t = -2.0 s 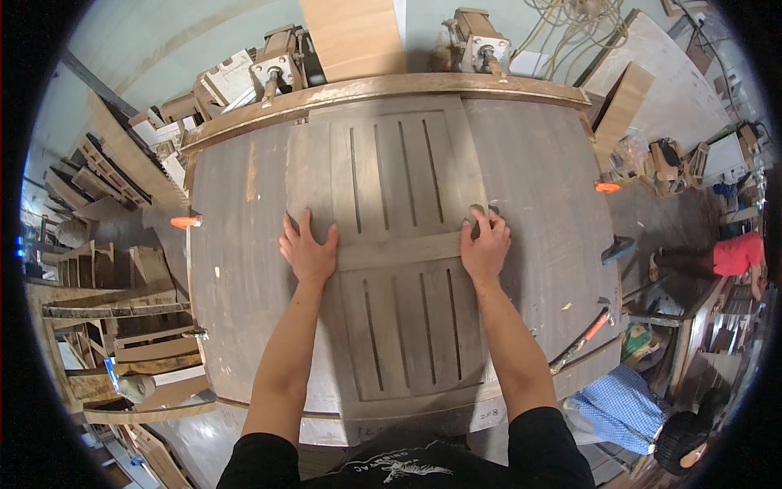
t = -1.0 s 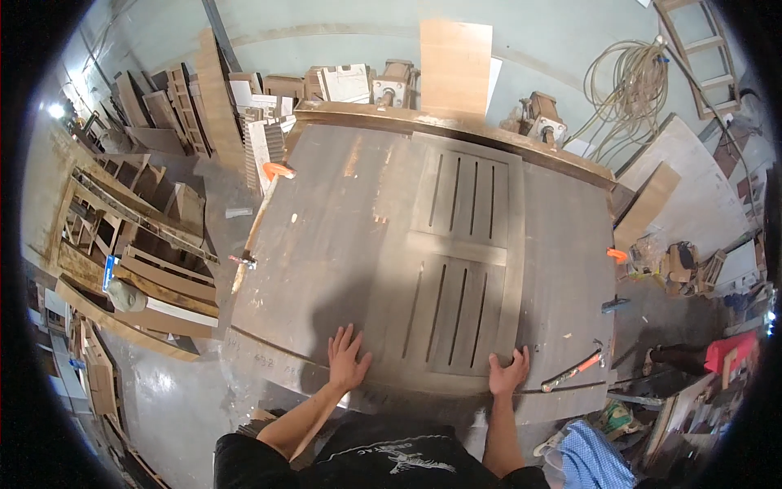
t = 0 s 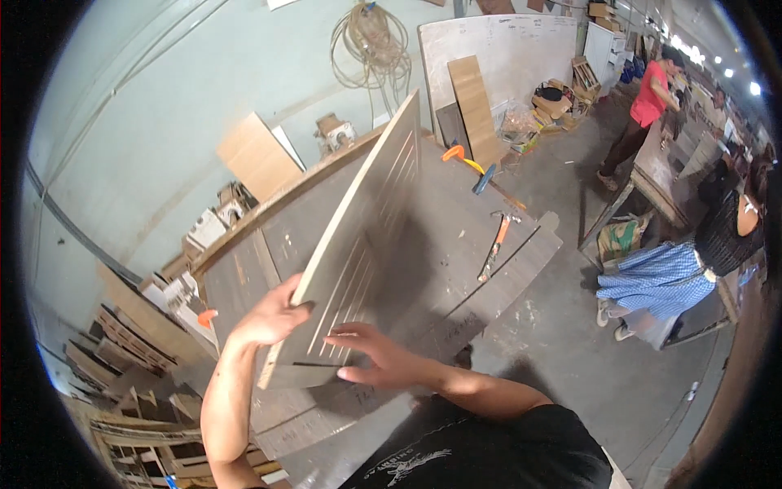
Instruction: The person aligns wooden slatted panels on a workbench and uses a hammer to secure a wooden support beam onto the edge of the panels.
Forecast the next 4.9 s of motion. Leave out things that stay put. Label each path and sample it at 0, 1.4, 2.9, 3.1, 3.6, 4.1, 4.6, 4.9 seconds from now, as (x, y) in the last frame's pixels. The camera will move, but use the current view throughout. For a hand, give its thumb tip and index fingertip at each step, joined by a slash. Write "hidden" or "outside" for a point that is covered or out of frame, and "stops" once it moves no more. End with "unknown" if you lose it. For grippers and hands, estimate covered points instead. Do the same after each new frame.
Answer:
slatted wooden door panel: (364, 238) (356, 241) (349, 235) (354, 230) (359, 225) (374, 220) (372, 220) (398, 188)
orange-handled claw hammer: (497, 242) (508, 227) (365, 15) (367, 168) (491, 216) (487, 248) stops
left hand: (311, 310)/(314, 271) (322, 235)/(303, 229) (315, 239)/(293, 241) (313, 238)/(291, 240) (310, 241)/(289, 242) (267, 260)/(245, 271) (255, 243)/(239, 257) (255, 262)/(258, 284)
right hand: (350, 370)/(339, 329) (489, 243)/(491, 243) (399, 82)/(393, 38) (409, 173)/(387, 142) (494, 243)/(498, 241) (438, 302)/(438, 287) (402, 306)/(388, 317) (436, 269)/(435, 261)

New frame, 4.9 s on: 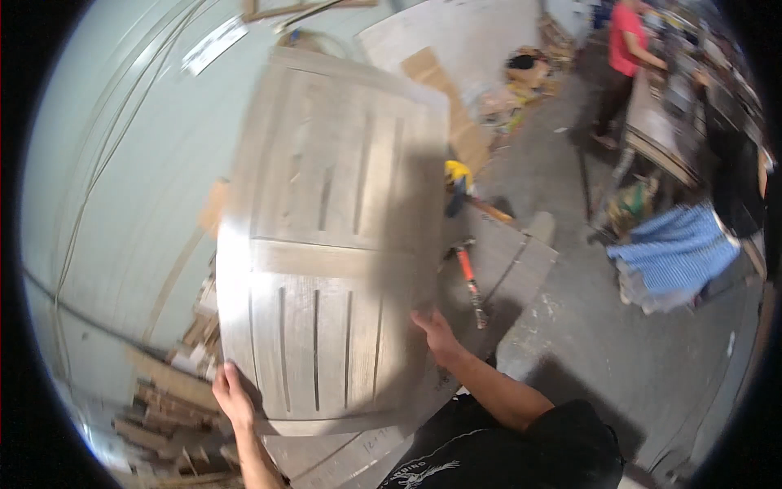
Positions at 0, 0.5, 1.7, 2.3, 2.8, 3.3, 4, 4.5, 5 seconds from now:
slatted wooden door panel: (336, 260) (480, 293) outside hidden outside hidden hidden hidden hidden
orange-handled claw hammer: (470, 279) (470, 279) (470, 279) (470, 279) (470, 279) (470, 279) (470, 279) (462, 240) (455, 248)
left hand: (227, 362)/(238, 377) (345, 332)/(367, 330) outside/(622, 484) (576, 477)/(611, 470) (585, 471)/(610, 474) (566, 469)/(588, 461) (533, 333)/(533, 319) (491, 270)/(479, 256) (502, 282)/(492, 265)
right hand: (413, 318)/(414, 305) (578, 433)/(620, 405) unknown

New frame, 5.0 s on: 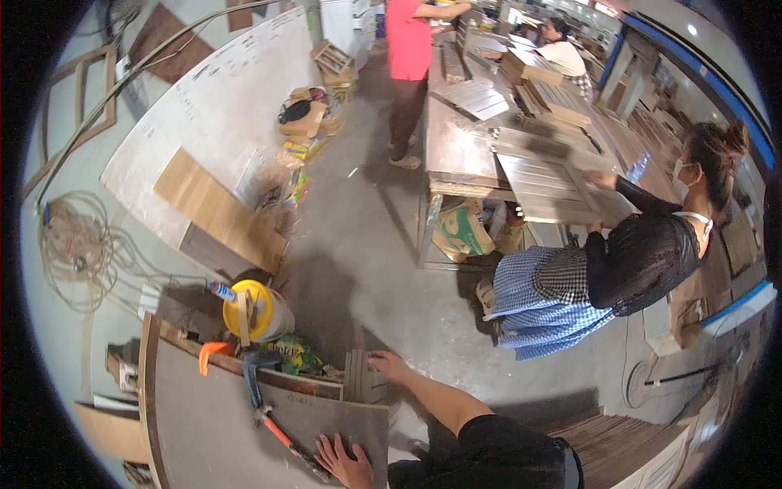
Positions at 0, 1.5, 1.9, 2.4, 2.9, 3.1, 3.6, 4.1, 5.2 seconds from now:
slatted wooden door panel: (370, 377) (422, 416) (417, 414) outside outside outside outside stops
left hand: (357, 446)/(336, 435) (433, 434)/(422, 428) (424, 452)/(411, 445) outside outside outside outside outside outside
right hand: (371, 364)/(375, 352) (441, 410)/(432, 402) (441, 435)/(434, 432) (450, 457)/(416, 452) outside outside outside/(266, 479) outside (234, 485)/(223, 475)

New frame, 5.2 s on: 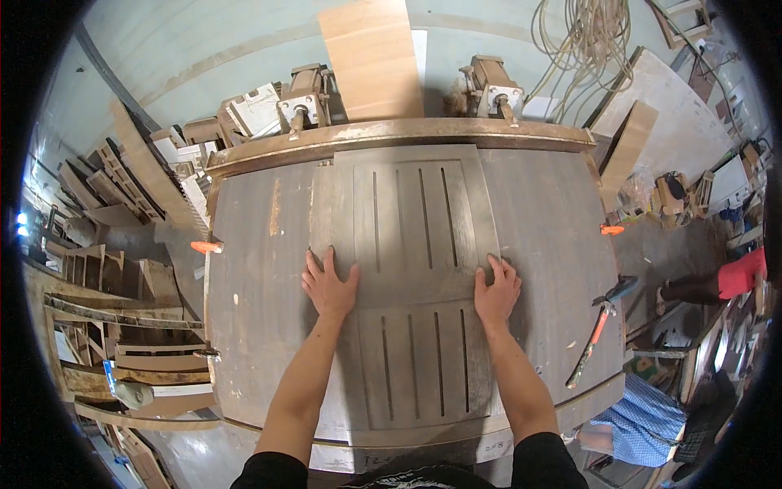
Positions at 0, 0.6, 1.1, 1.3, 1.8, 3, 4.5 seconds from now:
slatted wooden door panel: (413, 289) (413, 289) (413, 289) (413, 289) (416, 291) (513, 439) (475, 422)
orange-handled claw hammer: (594, 340) (594, 340) (594, 340) (594, 340) (594, 340) (594, 340) (629, 481)
left hand: (355, 268)/(327, 249) (352, 268)/(327, 249) (353, 268)/(329, 248) (354, 267)/(329, 247) (350, 377)/(338, 359) outside/(270, 470) (488, 366)/(443, 352)
right hand: (481, 272)/(492, 257) (478, 274)/(491, 257) (479, 275)/(491, 258) (480, 276)/(493, 257) (494, 374)/(519, 351) (451, 430)/(462, 410) (627, 439)/(648, 390)

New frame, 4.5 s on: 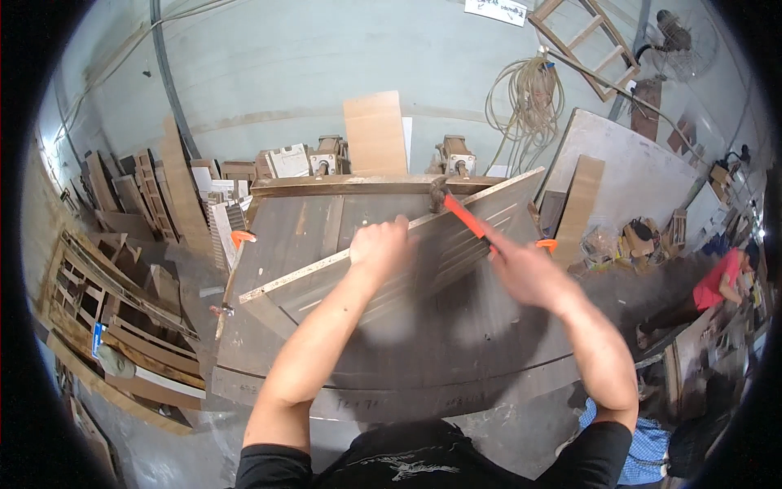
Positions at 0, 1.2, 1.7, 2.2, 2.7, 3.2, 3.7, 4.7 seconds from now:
slatted wooden door panel: (409, 269) (418, 272) (448, 335) (483, 331) (488, 335) (499, 342) (553, 442) hidden
orange-handled claw hammer: (469, 220) (522, 338) (524, 348) stops
left hand: (415, 240)/(393, 235) (419, 255)/(411, 247) (437, 333)/(442, 323) (370, 364)/(364, 347) (376, 359)/(368, 355) (391, 345)/(393, 350) (451, 383)/(451, 381) outside
right hand: (498, 256)/(490, 219) (498, 355)/(510, 341) (422, 382)/(441, 357) (506, 399)/(519, 394) (497, 414)/(504, 412) (502, 425)/(496, 428) outside unknown

